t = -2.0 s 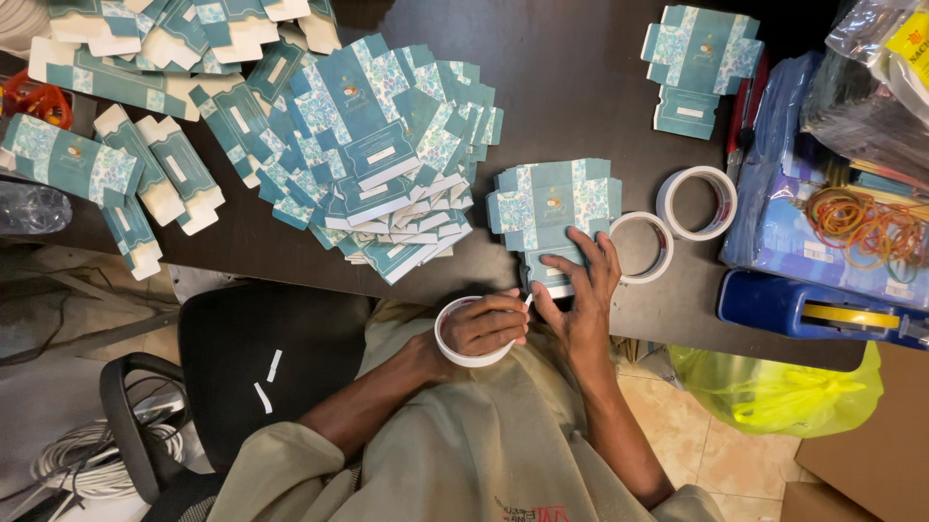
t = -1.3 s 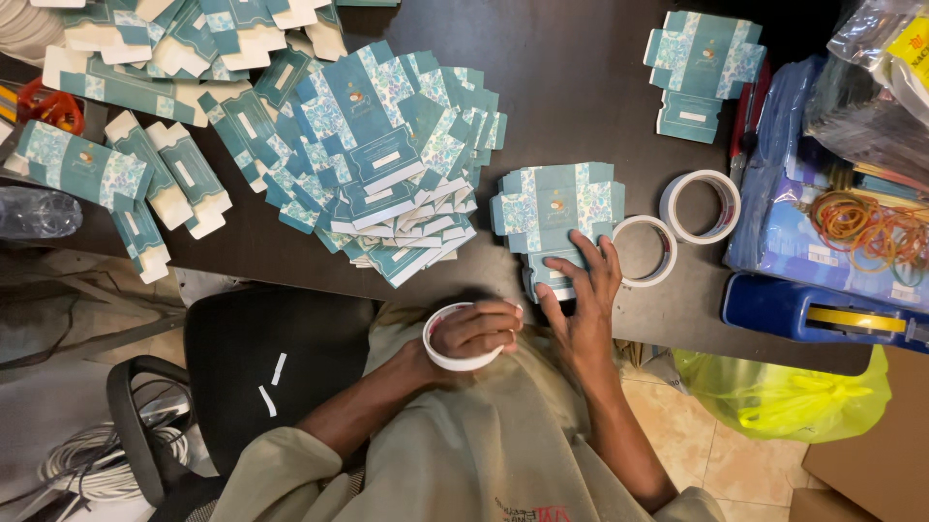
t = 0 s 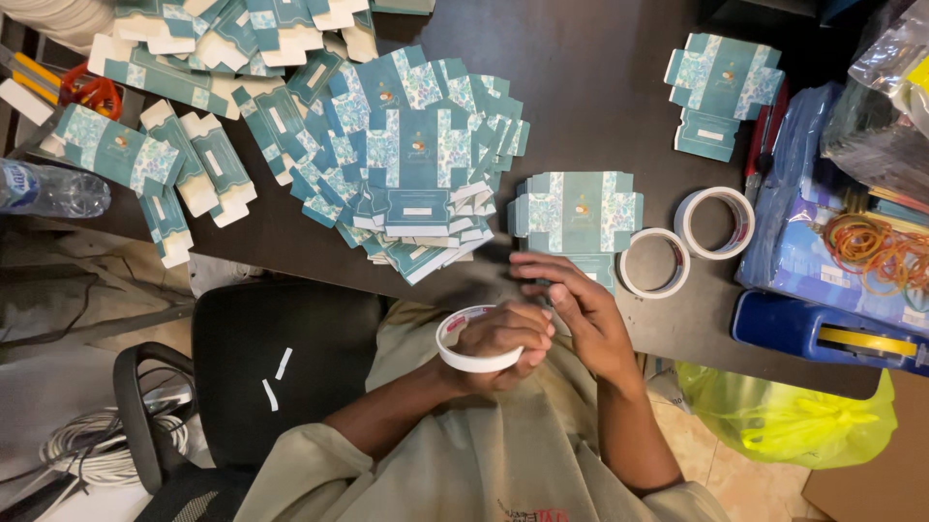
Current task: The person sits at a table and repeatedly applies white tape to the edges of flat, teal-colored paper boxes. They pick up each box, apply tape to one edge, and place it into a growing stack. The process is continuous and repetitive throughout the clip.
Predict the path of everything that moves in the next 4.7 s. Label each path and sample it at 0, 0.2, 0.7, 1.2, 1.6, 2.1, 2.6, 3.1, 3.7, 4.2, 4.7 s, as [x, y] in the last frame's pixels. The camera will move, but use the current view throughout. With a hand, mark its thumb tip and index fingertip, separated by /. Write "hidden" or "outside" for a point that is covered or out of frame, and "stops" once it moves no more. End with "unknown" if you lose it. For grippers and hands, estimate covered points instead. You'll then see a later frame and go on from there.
white tape roll: [479, 338] [489, 321] [551, 314] [562, 305] [539, 307] [527, 303] [530, 302] [531, 303] [532, 304] [496, 297] [495, 297]
left hand: [541, 357]/[549, 346] [550, 327]/[558, 316] [600, 282]/[611, 286] [617, 278]/[616, 284] [592, 296]/[591, 291] [582, 300]/[586, 291] [585, 302]/[587, 292] [584, 301]/[586, 292] [584, 303]/[583, 295] [551, 290]/[567, 280] [549, 288]/[569, 278]
right hand: [554, 282]/[517, 270] [561, 316]/[553, 299] [626, 277]/[638, 266] [666, 294]/[668, 270] [650, 292]/[636, 278] [629, 290]/[612, 276] [629, 287]/[612, 273] [628, 286]/[613, 273] [615, 284]/[613, 271] stops

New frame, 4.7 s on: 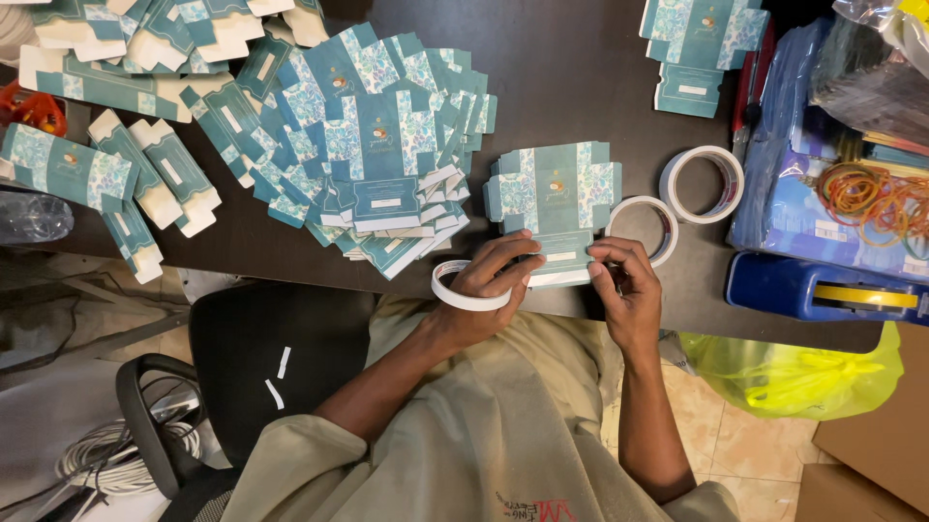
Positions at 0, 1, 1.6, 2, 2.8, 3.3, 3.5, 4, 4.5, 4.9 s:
white tape roll: [472, 286] [473, 290] [470, 295] [479, 323] [456, 303] [470, 337] [461, 338] [503, 307] [520, 300] [512, 299]
flat teal paper box: [556, 199] [560, 201] [561, 202] [559, 203] [552, 218] [451, 168] [433, 131] stops
left hand: [527, 272]/[547, 259] [528, 273]/[547, 260] [523, 297]/[521, 279] [535, 323]/[526, 314] [503, 289]/[509, 288] [525, 347]/[534, 340] [518, 353]/[532, 337] [566, 296]/[570, 287] [580, 267]/[572, 273] [569, 280]/[564, 275]
right hand: [595, 260]/[593, 248] [575, 272]/[612, 232] [530, 271]/[560, 233] [530, 270]/[560, 235] [548, 311]/[552, 263] [537, 301]/[513, 249] [537, 276]/[510, 247] [588, 284]/[600, 274] [663, 275]/[671, 267] [621, 271]/[597, 257]

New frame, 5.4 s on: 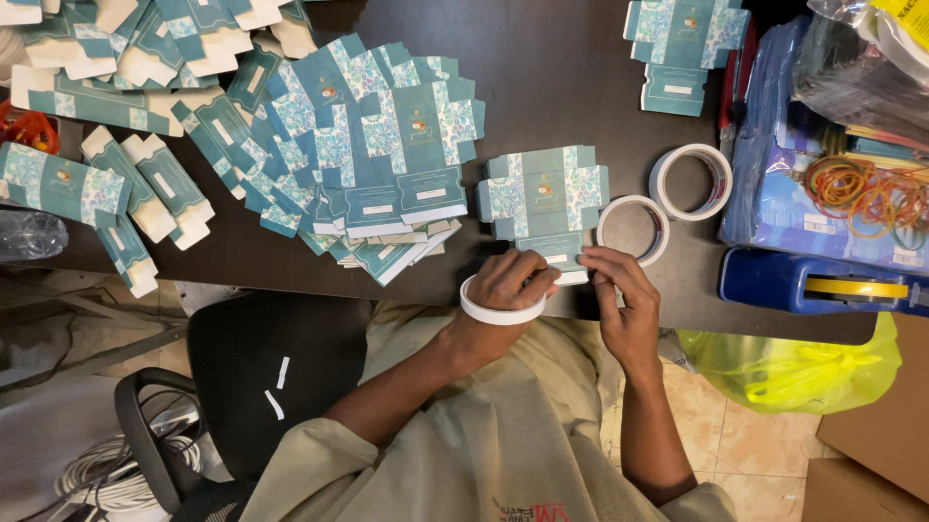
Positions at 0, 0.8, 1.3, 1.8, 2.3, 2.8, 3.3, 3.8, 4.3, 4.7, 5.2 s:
white tape roll: [502, 299] [503, 300] [501, 299] [459, 290] [459, 291] [462, 295] [459, 297] [466, 327] [463, 330] [472, 355] [447, 322]
left hand: [555, 281]/[549, 278] [556, 279]/[547, 280] [556, 282]/[548, 280] [514, 276]/[530, 259] [513, 277]/[531, 259] [514, 279]/[531, 259] [512, 297]/[517, 271] [517, 324]/[516, 321] [514, 329]/[516, 325] [531, 369]/[529, 363] [491, 311]/[493, 307]
right hand: [600, 269]/[579, 259] [591, 266]/[580, 255] [583, 266]/[580, 256] [581, 266]/[580, 258] [580, 266]/[579, 259] [554, 268]/[575, 242] [521, 274]/[532, 243] [518, 271]/[531, 243] [516, 273]/[530, 244] [519, 272]/[534, 242] [538, 300]/[537, 259]

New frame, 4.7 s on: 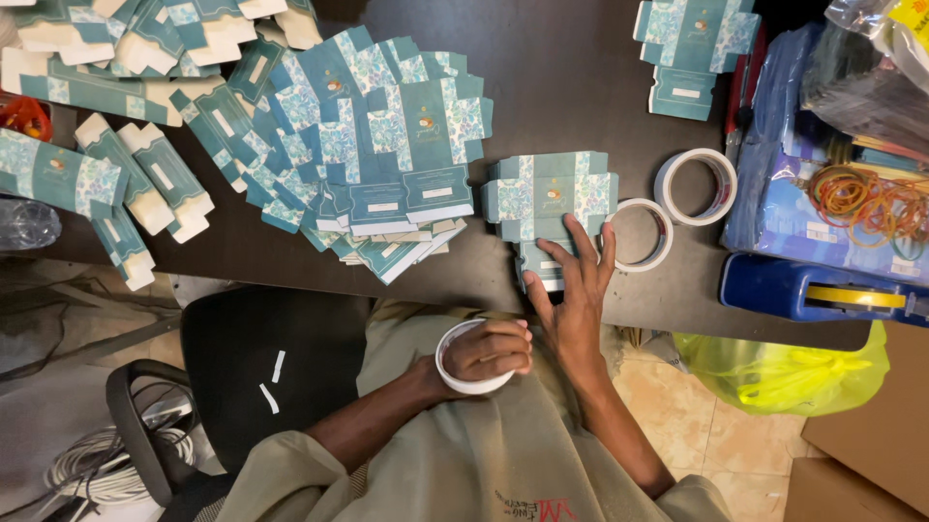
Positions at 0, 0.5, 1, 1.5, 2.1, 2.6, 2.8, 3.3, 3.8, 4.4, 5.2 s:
white tape roll: [475, 355] [451, 322] [448, 299] [430, 299] [436, 306] [505, 295] [505, 290] [512, 294] [511, 298] [512, 296] [466, 294]
flat teal paper box: [555, 207] [550, 208] [550, 207] [586, 197] [371, 119] stops
left hand: [534, 370]/[533, 363] [496, 312]/[497, 307] [496, 287]/[498, 287] [477, 291]/[480, 285] [500, 300]/[511, 291] [566, 271]/[564, 273] [572, 273]/[566, 268] [568, 285]/[565, 278] [573, 287]/[570, 279] [568, 286]/[564, 280] [524, 272]/[538, 255]
right hand: [523, 272]/[539, 242] [542, 300]/[541, 259] [560, 293]/[553, 249] [671, 247]/[656, 240] [521, 285]/[519, 269] [616, 278]/[620, 256] [662, 266]/[655, 245] [605, 272]/[583, 260] [606, 270]/[583, 260] [605, 269]/[583, 260] [587, 267]/[580, 259]

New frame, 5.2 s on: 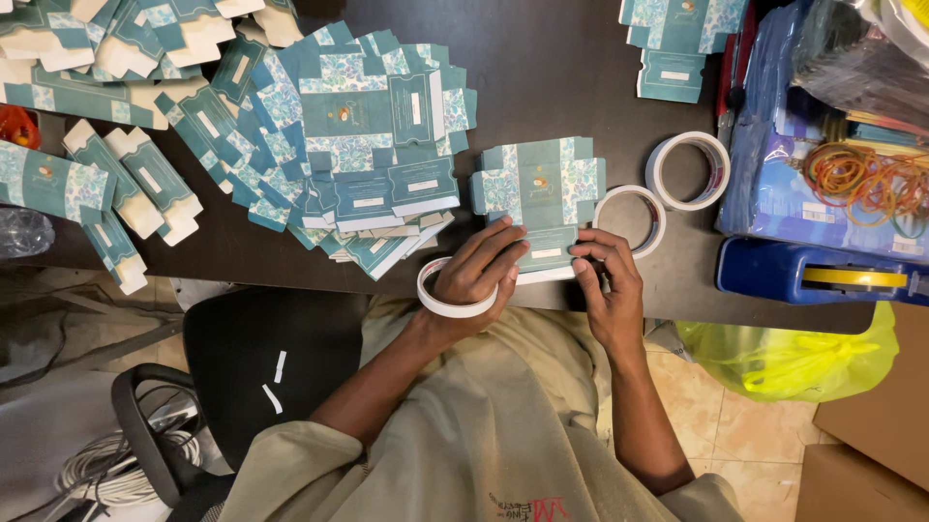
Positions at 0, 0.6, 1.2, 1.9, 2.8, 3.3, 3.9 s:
white tape roll: [457, 287] [454, 283] [457, 285] [453, 284] [456, 285] [472, 332] [474, 346]
left hand: [515, 263]/[530, 246] [511, 258]/[529, 244] [510, 259]/[530, 245] [503, 258]/[527, 245] [513, 268]/[528, 247] [531, 361]/[528, 341] [537, 376]/[522, 356]
right hand: [580, 257]/[573, 249] [578, 259]/[575, 250] [580, 259]/[575, 250] [534, 270]/[550, 233] [522, 265]/[537, 224] stops

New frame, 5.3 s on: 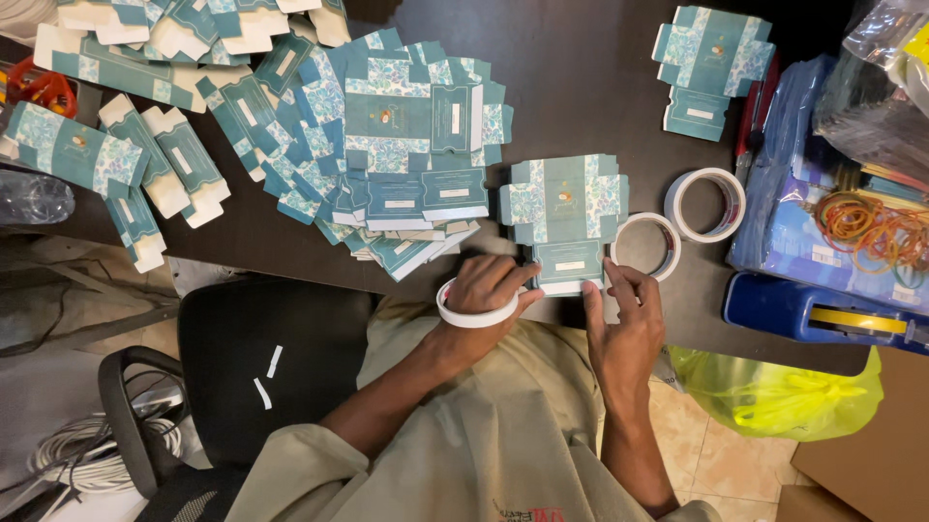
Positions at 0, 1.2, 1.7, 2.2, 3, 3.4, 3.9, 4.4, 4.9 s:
white tape roll: [478, 302] [362, 330] [430, 316] [501, 289] [518, 299] stops
flat teal paper box: [566, 212] [472, 180] [320, 109] stops
left hand: [542, 287]/[537, 266] [391, 291]/[414, 290] [488, 297]/[495, 282] [567, 270]/[559, 262] [571, 283]/[562, 283] [569, 282]/[560, 284] [568, 283]/[560, 284] [566, 280]/[557, 285] [570, 293]/[563, 284]
right hand: [588, 283]/[607, 261] [511, 259]/[506, 244] [523, 295]/[523, 275] [652, 269]/[656, 249] [619, 278]/[606, 263] [617, 275]/[606, 262] [615, 275]/[605, 262] [613, 274]/[602, 264] [600, 266]/[601, 256]

